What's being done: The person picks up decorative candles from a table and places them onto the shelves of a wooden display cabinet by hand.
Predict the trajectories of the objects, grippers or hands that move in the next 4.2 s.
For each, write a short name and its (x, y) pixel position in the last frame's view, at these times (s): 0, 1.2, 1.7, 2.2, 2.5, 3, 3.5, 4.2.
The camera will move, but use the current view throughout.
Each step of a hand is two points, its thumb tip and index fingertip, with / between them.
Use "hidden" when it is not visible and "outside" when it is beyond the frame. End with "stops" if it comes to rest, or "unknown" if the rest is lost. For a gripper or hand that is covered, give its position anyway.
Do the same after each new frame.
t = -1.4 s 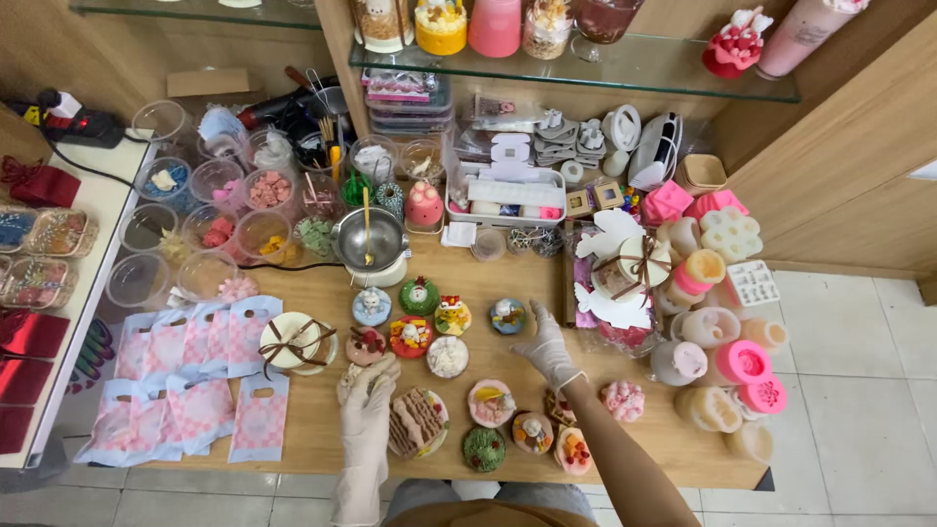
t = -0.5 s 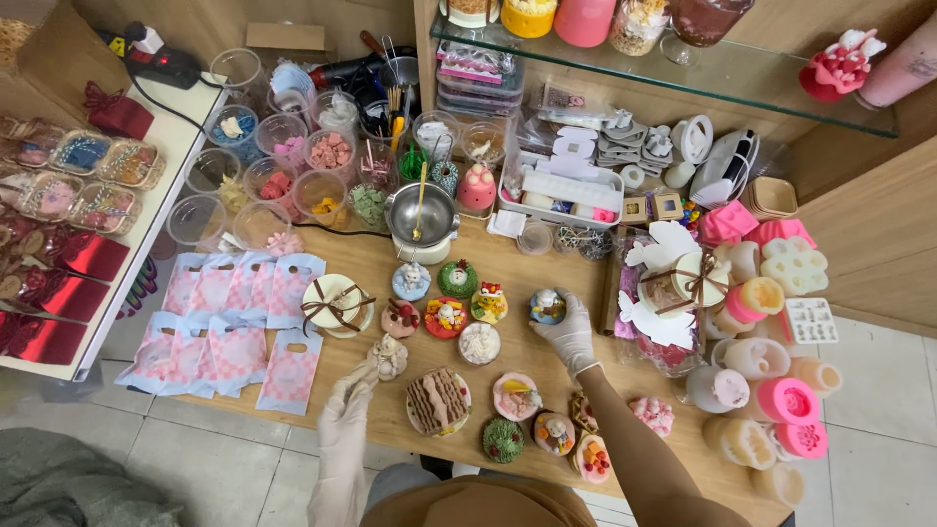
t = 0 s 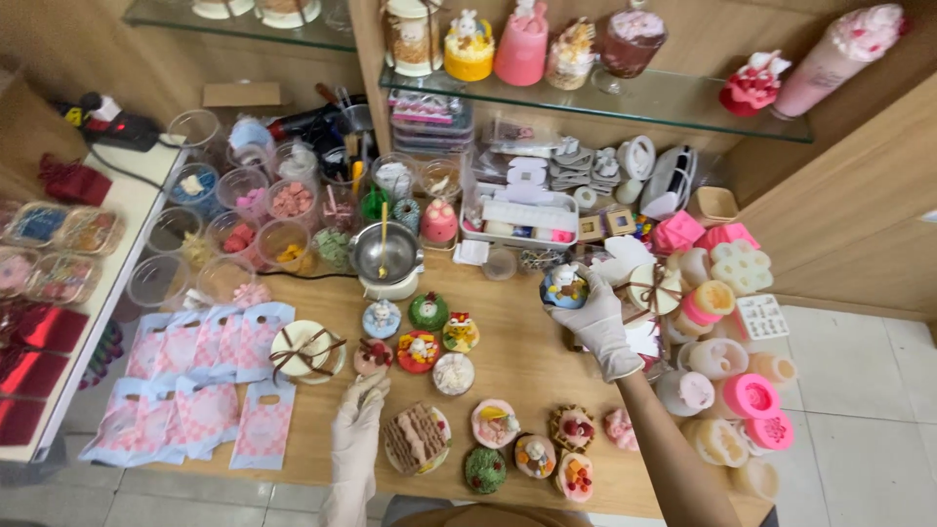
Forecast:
small blue bunny cupcake candle: (564, 287) (646, 84) (643, 82) (640, 86) (650, 85) stops
right hand: (550, 307)/(577, 267) (629, 102)/(660, 70) (626, 102)/(657, 70) (623, 107)/(660, 74) (635, 112)/(685, 78) (618, 270)/(613, 257) (639, 417)/(642, 403) (594, 437)/(608, 417)

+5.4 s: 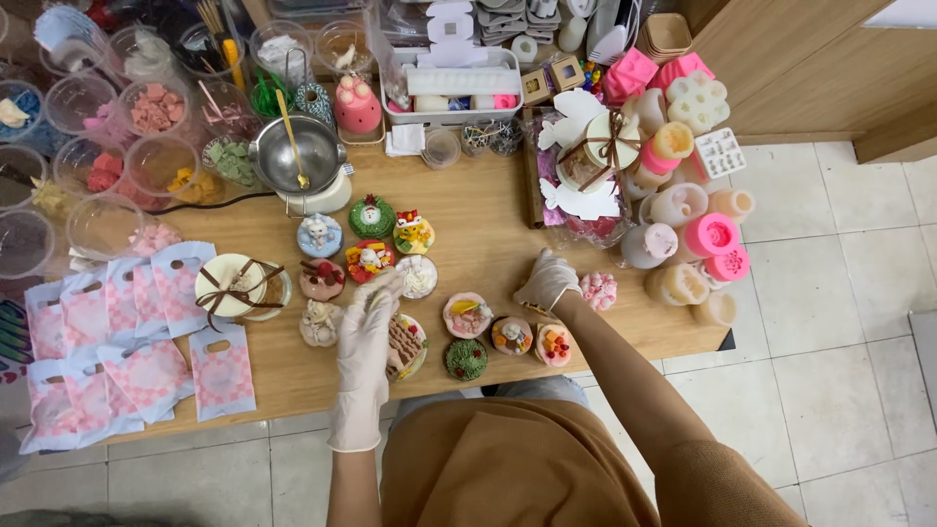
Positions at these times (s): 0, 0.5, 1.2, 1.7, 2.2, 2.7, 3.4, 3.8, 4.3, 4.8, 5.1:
waffle tart candle with berries: hidden (503, 275) (564, 214) (649, 73) outside outside outside outside outside outside outside
left hand: (388, 294)/(394, 274) (475, 254)/(507, 253) (521, 181)/(575, 185) (602, 69)/(631, 41) outside outside outside outside outside outside outside
right hand: (517, 296)/(550, 258) (490, 295)/(526, 229) (557, 259)/(638, 159) (643, 114)/(717, 52) (695, 2)/outside outside outside outside outside outside outside

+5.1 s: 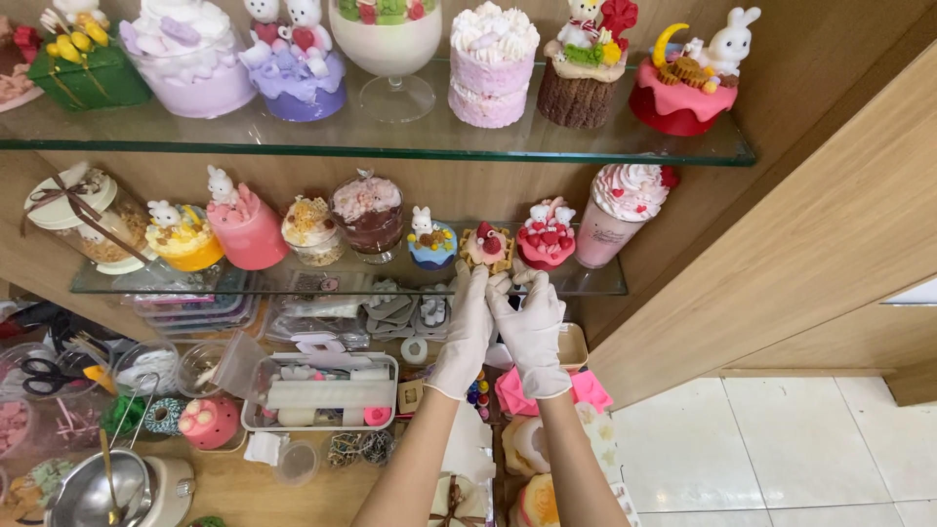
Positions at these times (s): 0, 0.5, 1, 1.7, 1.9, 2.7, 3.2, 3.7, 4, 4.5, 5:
left hand: (480, 269)/(475, 256) (489, 298)/(471, 282) (352, 504)/(381, 443) outside outside outside outside outside outside outside outside
right hand: (491, 291)/(518, 280) (501, 302)/(523, 290) (477, 486)/(480, 447) outside outside outside outside outside outside outside outside

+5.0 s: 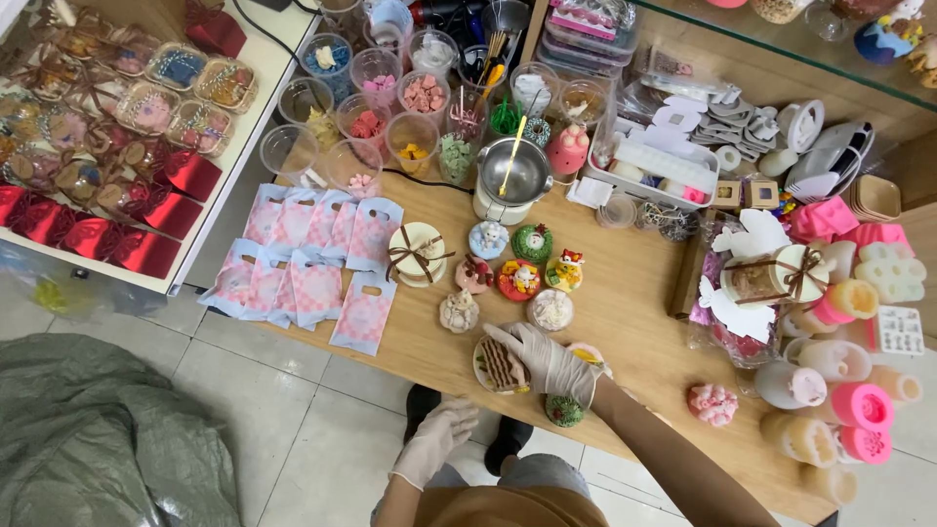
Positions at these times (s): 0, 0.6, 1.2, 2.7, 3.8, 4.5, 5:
gingerbread house candle: (502, 365) (500, 358) (590, 243) outside hidden hidden hidden
left hand: (455, 416)/(468, 402) (458, 397)/(477, 385) (521, 243)/(581, 232) outside outside unknown
right hand: (518, 384)/(486, 326) (519, 385)/(496, 298) (590, 323)/(665, 121) (688, 42)/outside unknown

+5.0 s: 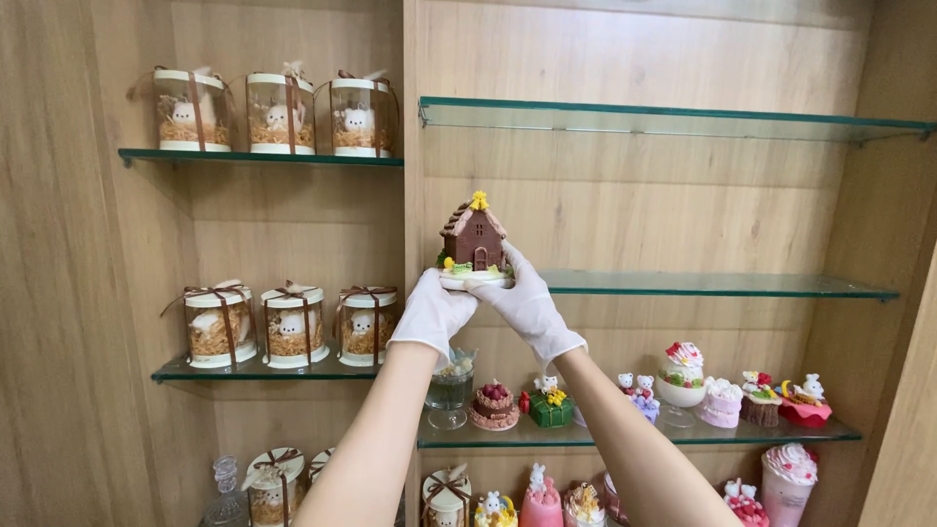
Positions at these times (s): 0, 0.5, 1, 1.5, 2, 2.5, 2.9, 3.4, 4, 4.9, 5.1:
gingerbread house candle: (476, 243) (466, 237) (462, 240) (456, 232) (453, 230) (450, 233) (427, 237) stops
left hand: (451, 270)/(464, 257) (425, 250)/(473, 273) (467, 316)/(440, 291) (480, 333)/(452, 281) (493, 311)/(445, 267) (493, 315)/(440, 272) (500, 367)/(451, 318) outside outside outside outside
right hand: (470, 285)/(500, 241) (466, 281)/(498, 234) (466, 265)/(487, 240) (465, 255)/(484, 239) (458, 252)/(490, 234) (460, 259)/(503, 233) (493, 299)/(509, 267) outside outside outside outside

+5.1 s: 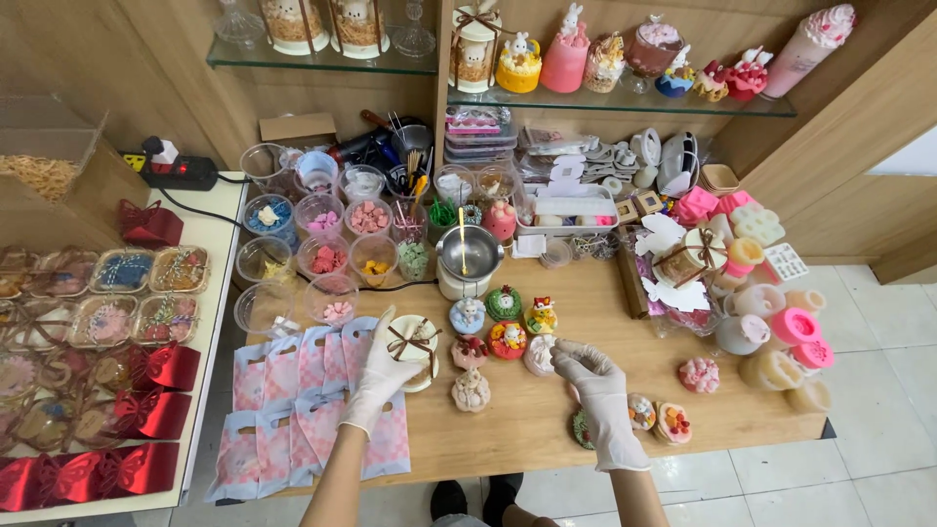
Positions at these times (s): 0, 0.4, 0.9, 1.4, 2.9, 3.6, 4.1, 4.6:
bear candle in clear ribboned gift box: (411, 350) (452, 280) (611, 197) (714, 108) outside hidden hidden hidden
left hand: (425, 365)/(393, 309) (455, 280)/(408, 209) (620, 195)/(563, 67) (631, 111)/(611, 83) outside outside outside outside
right hand: (560, 359)/(560, 345) (502, 350)/(533, 284) (559, 273)/(627, 188) (655, 179)/(730, 110) outside outside outside outside

